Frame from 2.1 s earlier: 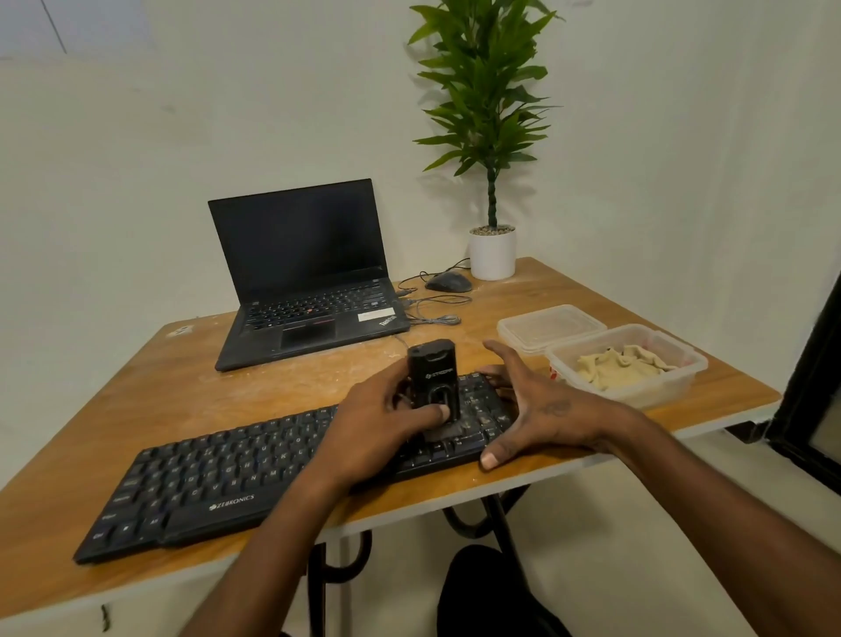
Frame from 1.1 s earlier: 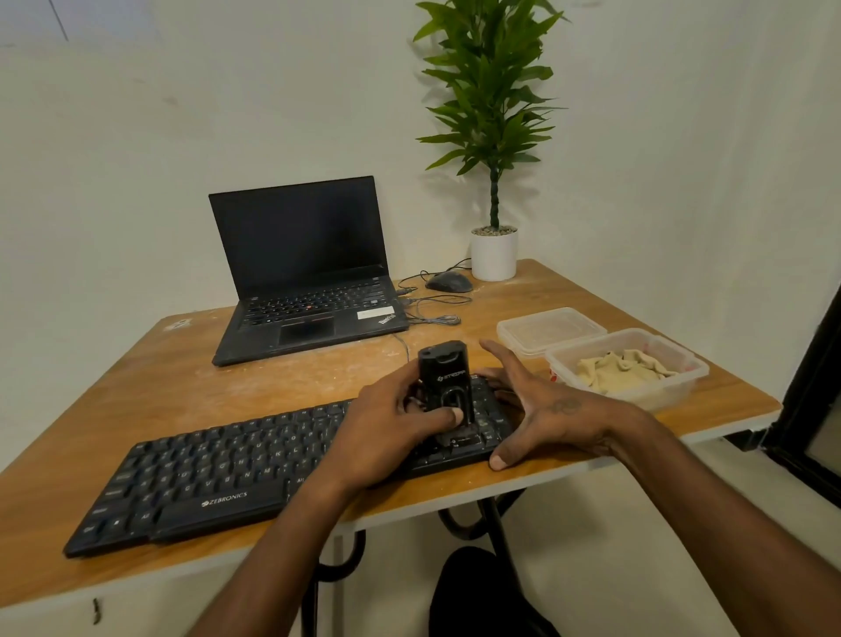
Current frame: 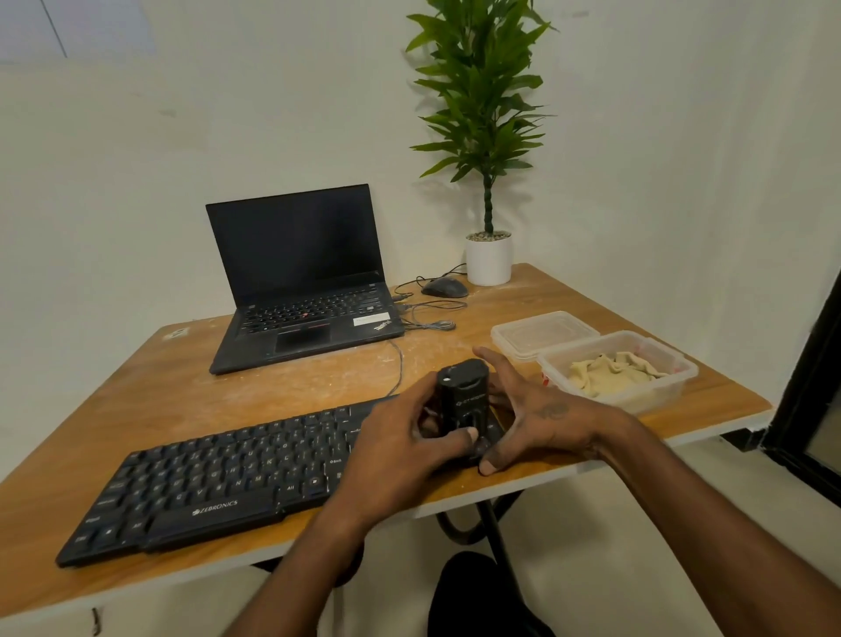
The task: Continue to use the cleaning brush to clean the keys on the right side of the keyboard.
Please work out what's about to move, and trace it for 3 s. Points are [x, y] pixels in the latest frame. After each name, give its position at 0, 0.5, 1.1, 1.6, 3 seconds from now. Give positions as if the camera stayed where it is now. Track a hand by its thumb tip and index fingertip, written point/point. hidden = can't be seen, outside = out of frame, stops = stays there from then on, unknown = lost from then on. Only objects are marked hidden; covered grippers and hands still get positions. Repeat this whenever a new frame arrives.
black keyboard cleaning brush: [464, 403] [493, 393] [478, 396] [410, 389] [409, 354]
left hand: [475, 431]/[472, 377] [501, 420]/[496, 367] [483, 421]/[482, 367] [417, 411]/[409, 360] [418, 369]/[410, 335]

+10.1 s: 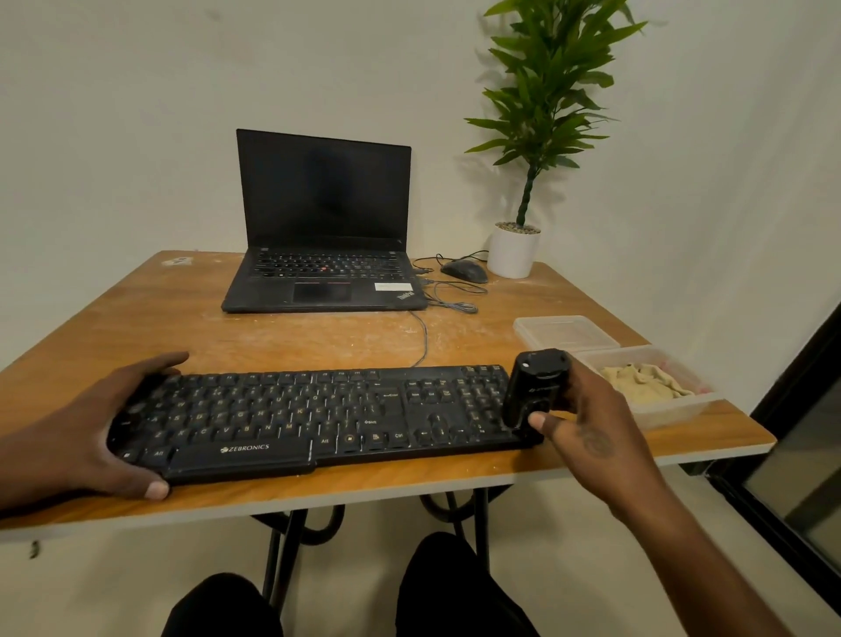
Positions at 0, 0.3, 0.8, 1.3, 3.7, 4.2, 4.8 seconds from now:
black keyboard cleaning brush: [535, 391] [501, 397] [501, 405] [509, 401] [490, 370] [456, 332] [431, 337]
right hand: [526, 415]/[523, 362] [503, 425]/[493, 380] [497, 432]/[491, 380] [505, 428]/[505, 381] [485, 392]/[479, 343] [457, 356]/[448, 315] [431, 360]/[422, 317]

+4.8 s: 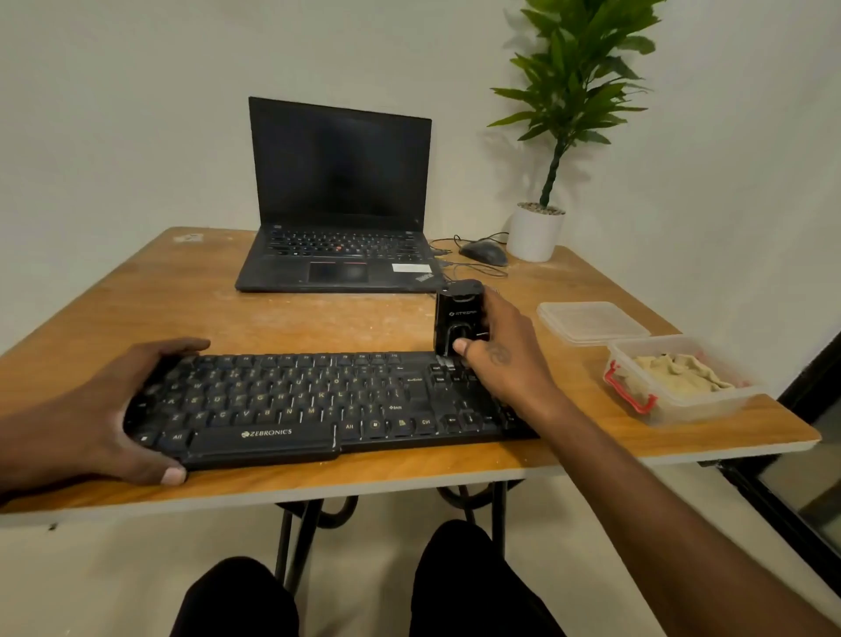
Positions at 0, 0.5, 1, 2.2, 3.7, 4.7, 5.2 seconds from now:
black keyboard cleaning brush: [459, 320] [470, 368] [443, 357] [383, 316] [324, 321] [286, 370] [283, 317]
left hand: [165, 502]/[208, 360] [168, 488]/[206, 342] [169, 490]/[204, 342] [174, 492]/[209, 343] [179, 487]/[205, 343] stops
right hand: [458, 345]/[450, 299] [463, 396]/[457, 343] [438, 383]/[433, 328] [376, 334]/[383, 284] [319, 343]/[321, 291] [286, 398]/[280, 339] [277, 337]/[282, 284]

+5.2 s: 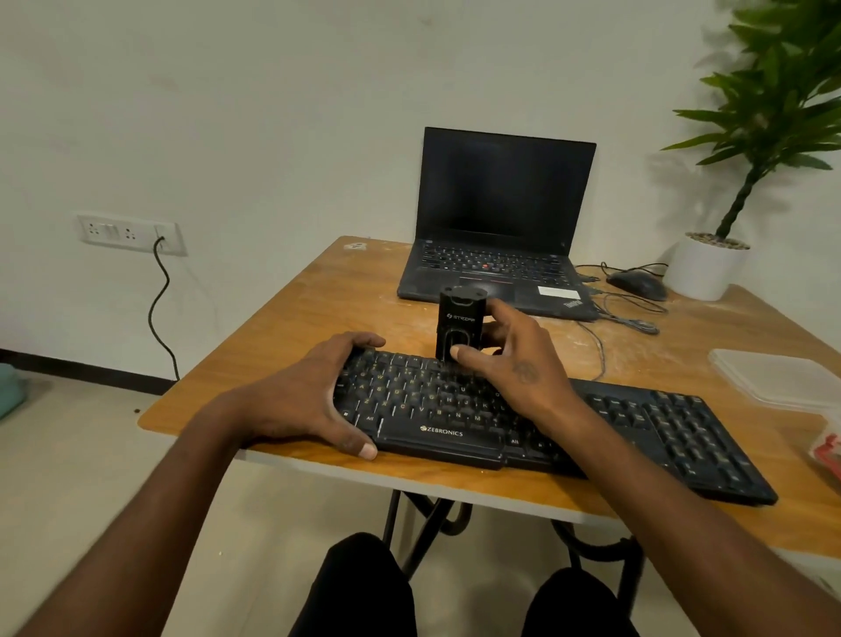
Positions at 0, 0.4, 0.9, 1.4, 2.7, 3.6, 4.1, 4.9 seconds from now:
black keyboard cleaning brush: [460, 328] [428, 373] [418, 350] [433, 317] [374, 318] [336, 332] [382, 312] [379, 335]
left hand: [369, 459]/[389, 342] [371, 454]/[389, 340] [373, 452]/[388, 337] [329, 445]/[360, 333] [332, 440]/[352, 329] [339, 439]/[347, 320] [336, 443]/[346, 316] [336, 442]/[350, 322]
right hand: [454, 345]/[461, 298] [423, 400]/[425, 342] [413, 371]/[417, 319] [426, 335]/[434, 288] [367, 337]/[373, 288] [333, 349]/[334, 301] [377, 329]/[382, 285] [376, 352]/[380, 301]

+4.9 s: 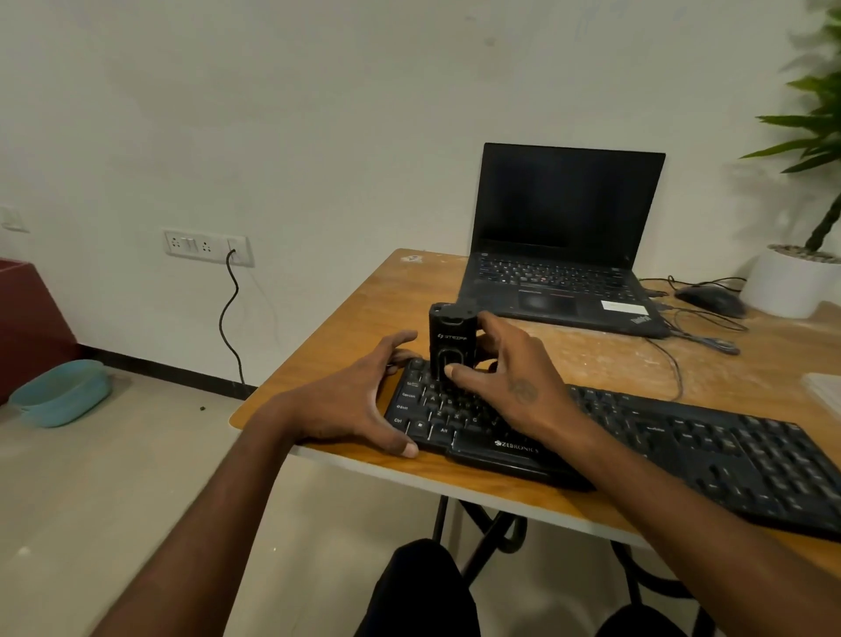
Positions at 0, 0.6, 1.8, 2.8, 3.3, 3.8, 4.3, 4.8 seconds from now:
black keyboard cleaning brush: [452, 347] [484, 338] [523, 361] [547, 365] [560, 341] [592, 395] [610, 390] [602, 353]
left hand: [408, 450]/[419, 333] [407, 452]/[421, 337] [409, 455]/[426, 346] [412, 458]/[428, 350] stops
right hand: [449, 364]/[452, 314] [479, 356]/[484, 310] [517, 381]/[521, 329] [543, 384]/[546, 332] [553, 359]/[561, 313] [586, 420]/[586, 364] [601, 418]/[604, 358] [595, 368]/[605, 317]

